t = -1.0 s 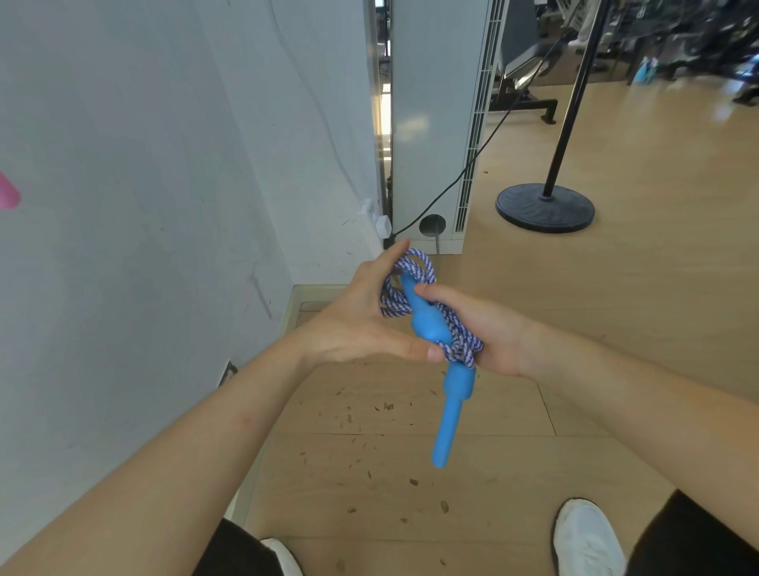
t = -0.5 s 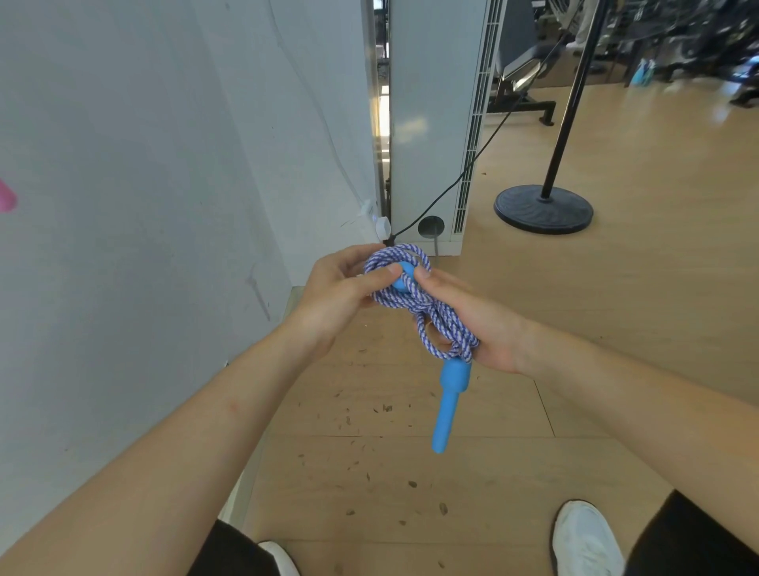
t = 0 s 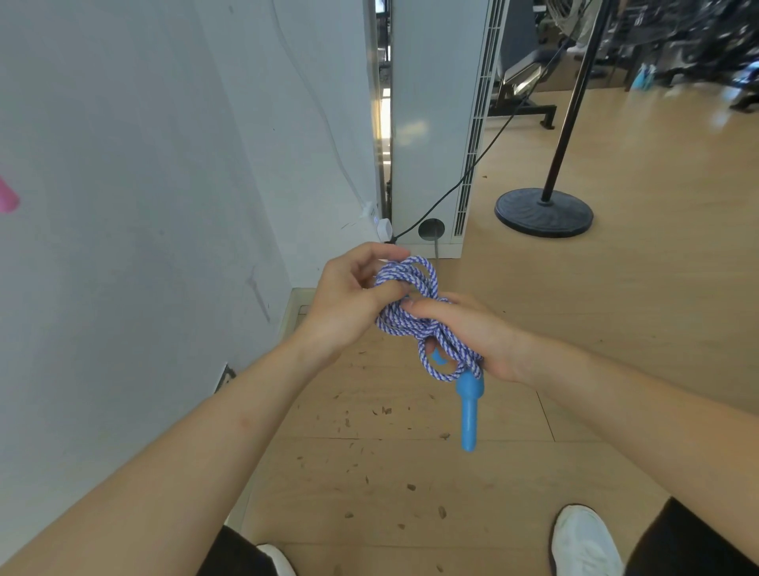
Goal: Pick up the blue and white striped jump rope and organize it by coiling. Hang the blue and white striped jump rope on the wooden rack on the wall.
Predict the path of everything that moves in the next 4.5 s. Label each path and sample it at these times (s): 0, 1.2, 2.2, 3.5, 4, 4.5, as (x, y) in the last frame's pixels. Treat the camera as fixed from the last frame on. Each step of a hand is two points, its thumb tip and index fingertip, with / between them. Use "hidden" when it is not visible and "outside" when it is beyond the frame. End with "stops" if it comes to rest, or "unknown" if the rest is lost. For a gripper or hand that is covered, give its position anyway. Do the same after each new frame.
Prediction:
blue and white striped jump rope: (429, 325) (371, 329) (376, 330) outside outside outside
left hand: (402, 287)/(408, 257) (373, 271)/(383, 244) (381, 270)/(387, 241) outside outside outside
right hand: (400, 304)/(410, 324) (422, 327)/(417, 331) (391, 328)/(381, 331) outside outside outside

